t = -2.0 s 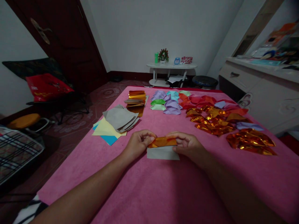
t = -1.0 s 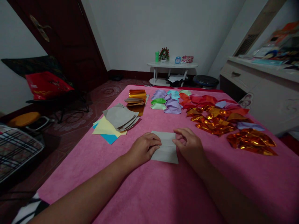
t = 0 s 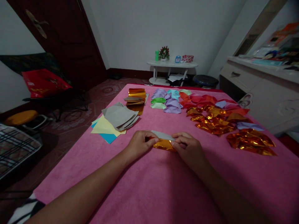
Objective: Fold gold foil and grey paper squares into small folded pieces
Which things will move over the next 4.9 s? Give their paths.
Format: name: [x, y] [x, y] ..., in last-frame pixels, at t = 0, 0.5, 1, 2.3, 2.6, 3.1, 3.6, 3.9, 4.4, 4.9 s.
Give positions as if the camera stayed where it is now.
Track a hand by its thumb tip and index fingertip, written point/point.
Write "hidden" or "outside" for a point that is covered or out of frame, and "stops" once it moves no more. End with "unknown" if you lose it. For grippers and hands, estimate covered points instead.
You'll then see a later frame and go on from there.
left hand: [158, 140]/[159, 143] [160, 145]/[158, 128] [159, 144]/[156, 126] [171, 156]/[171, 146] [163, 148]/[166, 150] [155, 146]/[161, 149] [160, 147]/[161, 149] [159, 146]/[160, 148] stops
right hand: [174, 142]/[175, 148] [173, 143]/[174, 130] [170, 143]/[170, 135] [170, 141]/[174, 154] [174, 137]/[176, 146] [170, 152]/[165, 154] [168, 155]/[167, 160] [169, 157]/[167, 162] stops

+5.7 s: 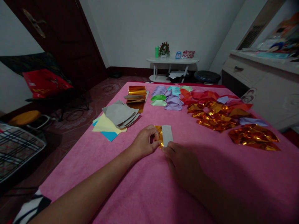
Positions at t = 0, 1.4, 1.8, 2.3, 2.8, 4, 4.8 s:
gold foil paper square with grey back: [164, 136] [165, 141] [168, 141] [157, 147] [159, 150] [159, 144] [160, 144]
left hand: [159, 142]/[158, 142] [164, 145]/[158, 126] [160, 136]/[157, 139] [157, 132]/[159, 135] [165, 138]/[170, 142] [151, 164]/[160, 162] [156, 165]/[164, 159]
right hand: [169, 155]/[164, 155] [163, 130]/[164, 129] [174, 132]/[178, 134] [170, 140]/[170, 140] [171, 149]/[161, 151] [168, 153]/[167, 154] [168, 151]/[168, 154]

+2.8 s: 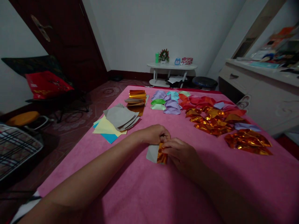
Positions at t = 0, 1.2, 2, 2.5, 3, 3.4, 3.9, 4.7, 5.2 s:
gold foil paper square with grey back: [158, 153] [158, 147] [159, 147] [158, 147] [160, 147] [159, 146] [158, 147] [153, 152] [166, 150]
left hand: [164, 141]/[169, 146] [150, 166]/[159, 165] [154, 167]/[162, 162] [156, 167]/[162, 163] [154, 167]/[162, 164] [153, 167]/[162, 164] [140, 147]/[147, 151] [142, 144]/[147, 137] [148, 152]/[161, 140]
right hand: [169, 152]/[160, 154] [166, 155]/[166, 157] [167, 154]/[167, 157] [166, 153]/[165, 156] [172, 164]/[166, 165] [169, 162]/[167, 161] [160, 164]/[158, 166] [167, 164]/[165, 168] [183, 155]/[177, 157]

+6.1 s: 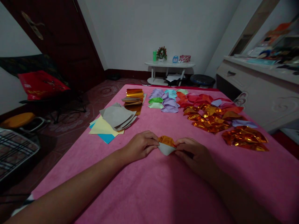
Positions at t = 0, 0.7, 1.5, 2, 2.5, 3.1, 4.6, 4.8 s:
gold foil paper square with grey back: [167, 146] [165, 152] [163, 152] [164, 152] [166, 147] [165, 145] [162, 130] [162, 130]
left hand: [158, 147]/[161, 147] [163, 167]/[164, 159] [156, 150]/[158, 153] [156, 156]/[161, 155] [158, 152]/[161, 151] [159, 145]/[156, 145] [162, 133]/[163, 128] [163, 134]/[163, 128]
right hand: [178, 151]/[175, 151] [175, 158]/[176, 159] [175, 156]/[172, 153] [176, 157]/[172, 158] [176, 160]/[173, 158] [176, 147]/[178, 150] [171, 128]/[168, 129] [170, 128]/[167, 129]

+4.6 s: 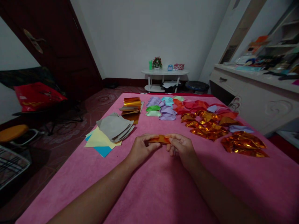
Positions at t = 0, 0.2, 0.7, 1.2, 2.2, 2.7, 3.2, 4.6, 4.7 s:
gold foil paper square with grey back: [160, 139] [161, 139] [163, 141] [162, 141] [161, 146] [161, 146] [163, 137] [216, 144] [216, 144]
left hand: [161, 143]/[161, 138] [161, 144]/[162, 137] [157, 140]/[162, 138] [155, 140]/[157, 140] [156, 141]/[154, 152] [157, 140]/[152, 155] [157, 140]/[158, 146] [153, 143]/[157, 145] [154, 142]/[156, 142]
right hand: [169, 138]/[167, 138] [168, 138]/[166, 139] [163, 142]/[164, 137] [169, 140]/[166, 139] [166, 142]/[165, 149] [168, 140]/[167, 151] [172, 138]/[169, 143] [156, 149]/[150, 144] [157, 149]/[151, 142]

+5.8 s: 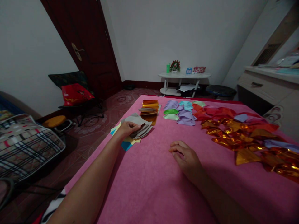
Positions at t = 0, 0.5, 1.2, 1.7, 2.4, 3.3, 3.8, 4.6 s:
gold foil paper square with grey back: [135, 123] [172, 142] [187, 154] [182, 150] [184, 152] [185, 151] [182, 147] [183, 150]
left hand: [142, 126]/[138, 130] [178, 150]/[181, 152] [181, 161]/[182, 161] [179, 158]/[179, 151] [181, 156]/[182, 151] [177, 151]/[178, 148] [179, 151]/[178, 148] [179, 153]/[181, 149]
right hand: [175, 152]/[170, 154] [179, 151]/[176, 141] [195, 160]/[189, 159] [188, 154]/[186, 151] [189, 156]/[184, 152] [194, 154]/[188, 149] [190, 154]/[185, 151] [187, 155]/[183, 152]

